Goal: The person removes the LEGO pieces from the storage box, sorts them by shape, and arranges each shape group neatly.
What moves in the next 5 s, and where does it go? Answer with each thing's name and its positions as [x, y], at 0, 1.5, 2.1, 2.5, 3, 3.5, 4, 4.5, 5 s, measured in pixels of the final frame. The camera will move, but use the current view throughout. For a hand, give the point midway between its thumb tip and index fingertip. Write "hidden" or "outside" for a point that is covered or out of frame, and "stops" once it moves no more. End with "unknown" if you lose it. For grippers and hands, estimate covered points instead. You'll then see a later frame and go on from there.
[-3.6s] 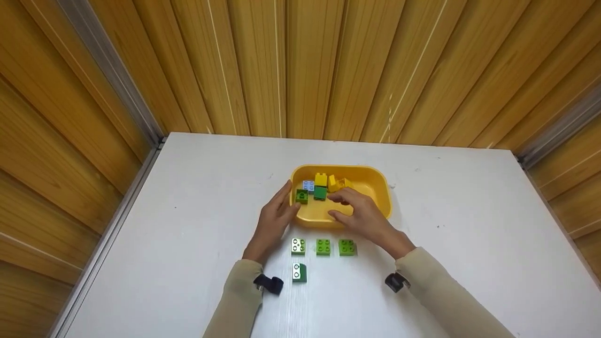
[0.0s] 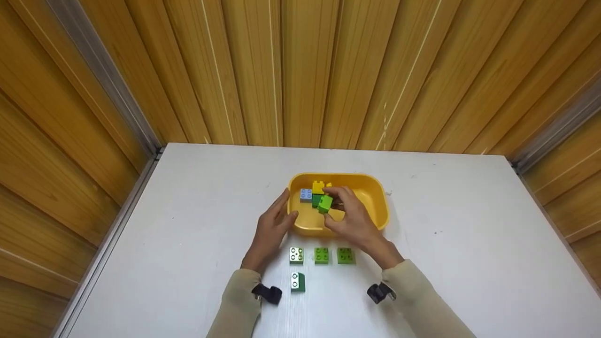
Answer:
lime green square brick: [325, 204] [354, 234] [360, 250] [366, 252] stops
right hand: [328, 208] [362, 240] [367, 253] [373, 255] [372, 258] [371, 258] [372, 258] [377, 251] [361, 226]

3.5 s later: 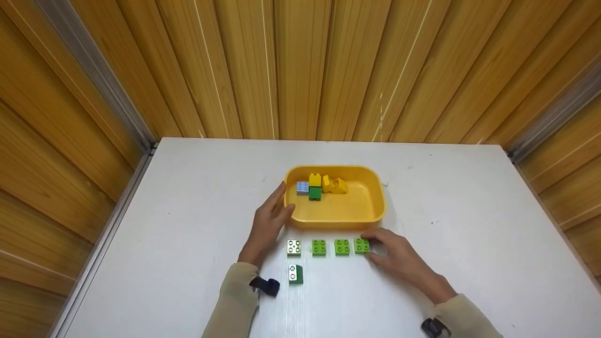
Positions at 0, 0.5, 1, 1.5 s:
right hand: [368, 249] [369, 249] [373, 242] [358, 218]

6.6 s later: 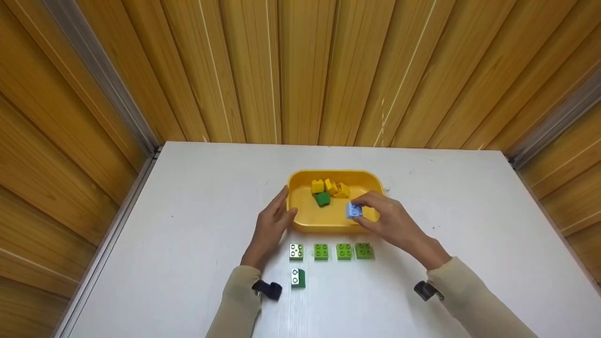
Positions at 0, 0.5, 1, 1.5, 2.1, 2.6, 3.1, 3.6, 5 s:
light blue square brick: [354, 210] [373, 221] [385, 231] [389, 237] [385, 247] stops
right hand: [357, 216] [378, 227] [388, 237] [392, 244] [388, 252] [388, 254] [388, 254] [387, 254] [360, 221]

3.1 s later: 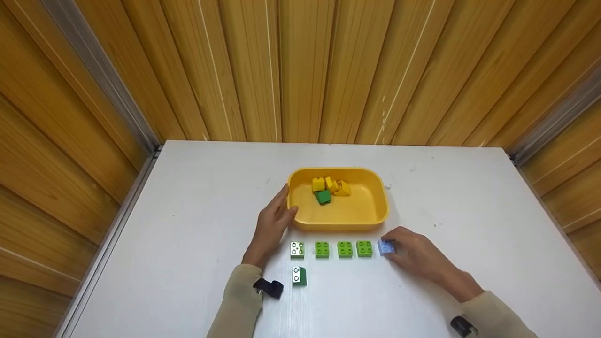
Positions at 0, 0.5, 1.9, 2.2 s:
right hand: [389, 252] [388, 252] [360, 218] [348, 211]

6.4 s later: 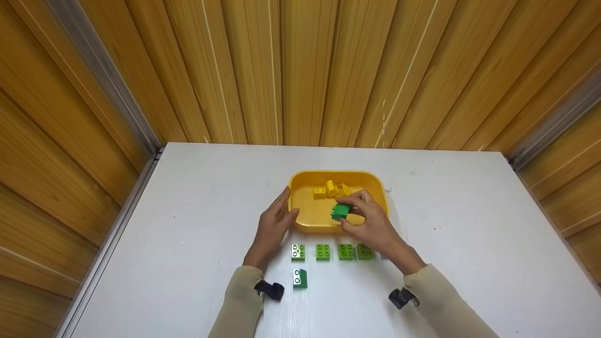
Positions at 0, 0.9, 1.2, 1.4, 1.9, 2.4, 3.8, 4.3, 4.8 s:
dark green curved brick: [340, 212] [341, 247] [334, 257] [331, 262] [325, 270] [324, 274] stops
right hand: [342, 214] [342, 251] [339, 261] [336, 266] [331, 274] [329, 279] [328, 278] [334, 254] [340, 221]

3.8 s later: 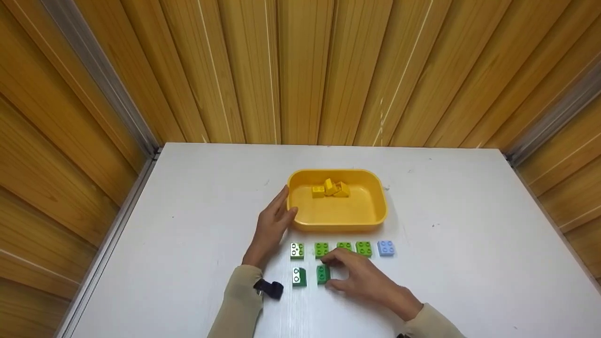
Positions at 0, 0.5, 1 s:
right hand: [328, 276] [333, 252] [339, 220]

